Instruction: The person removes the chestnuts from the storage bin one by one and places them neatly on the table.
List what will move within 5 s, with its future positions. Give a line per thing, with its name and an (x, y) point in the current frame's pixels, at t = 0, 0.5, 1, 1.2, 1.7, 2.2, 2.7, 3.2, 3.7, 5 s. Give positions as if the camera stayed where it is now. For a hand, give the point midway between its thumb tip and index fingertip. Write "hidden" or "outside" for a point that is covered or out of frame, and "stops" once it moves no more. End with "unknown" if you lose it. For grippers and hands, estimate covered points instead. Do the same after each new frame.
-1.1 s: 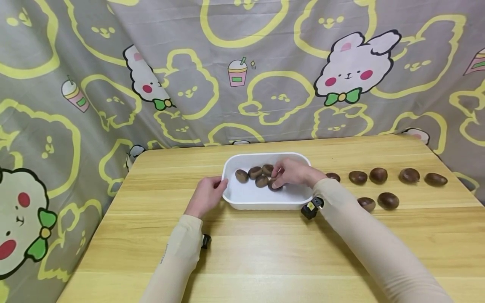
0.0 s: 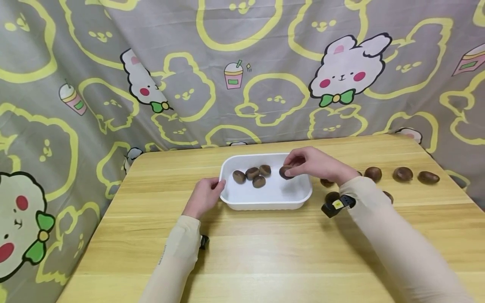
brown chestnut: (286, 172) (315, 168) (343, 168) (352, 171) (390, 177) (399, 191) (405, 196) stops
right hand: (286, 171) (316, 167) (345, 166) (357, 167) (395, 174) (403, 187) (408, 192) (412, 191) (382, 160) (265, 170)

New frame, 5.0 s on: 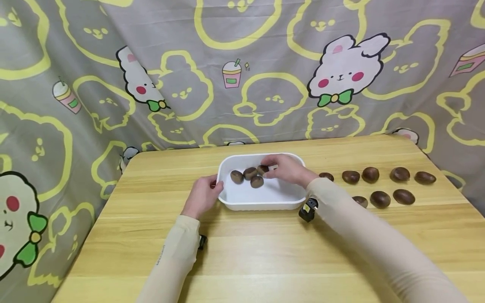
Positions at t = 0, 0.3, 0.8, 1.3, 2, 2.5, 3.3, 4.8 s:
brown chestnut: (263, 169) (265, 174) (266, 177) (266, 176) (272, 171) (297, 167) (345, 168) hidden
right hand: (263, 170) (263, 175) (264, 178) (264, 175) (270, 171) (295, 166) (347, 166) unknown

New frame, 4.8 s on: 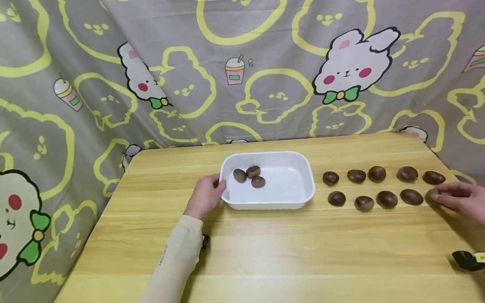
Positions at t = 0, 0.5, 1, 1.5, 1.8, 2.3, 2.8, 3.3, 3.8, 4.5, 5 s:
brown chestnut: (258, 182) (258, 182) (258, 182) (258, 182) (258, 182) (258, 182) (259, 181) (259, 185) (258, 185) (261, 178) (279, 174)

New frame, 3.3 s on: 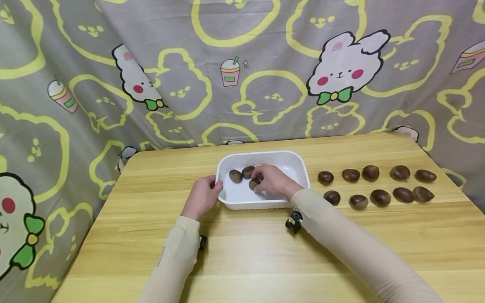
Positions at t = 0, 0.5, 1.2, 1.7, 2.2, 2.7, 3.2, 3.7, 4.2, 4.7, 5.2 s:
brown chestnut: (255, 185) (254, 185) (257, 178) (274, 174) (297, 174) (323, 180) (338, 207) (338, 223) stops
right hand: (254, 187) (253, 185) (256, 180) (275, 175) (298, 174) (324, 180) (340, 205) (339, 223) (338, 226) (334, 215) (287, 180)

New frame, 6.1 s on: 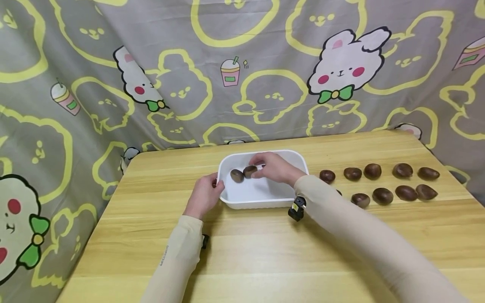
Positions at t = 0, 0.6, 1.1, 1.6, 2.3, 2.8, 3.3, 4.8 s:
brown chestnut: (250, 172) (252, 173) (251, 181) (256, 179) (277, 169) (298, 174) (323, 183) (367, 224)
right hand: (251, 172) (247, 176) (252, 183) (255, 180) (276, 170) (299, 174) (324, 182) (367, 226)

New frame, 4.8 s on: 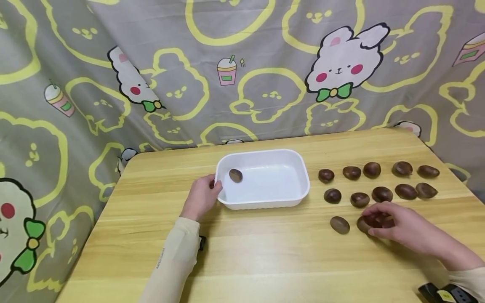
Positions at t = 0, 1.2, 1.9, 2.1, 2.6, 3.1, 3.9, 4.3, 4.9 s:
brown chestnut: (236, 175) (236, 175) (236, 175) (236, 175) (234, 174) (235, 175) (234, 180) (236, 180) (253, 173)
right hand: (367, 225) (313, 183) (248, 170) (238, 170) (230, 174) (231, 175) (232, 181) (234, 182) (252, 173)

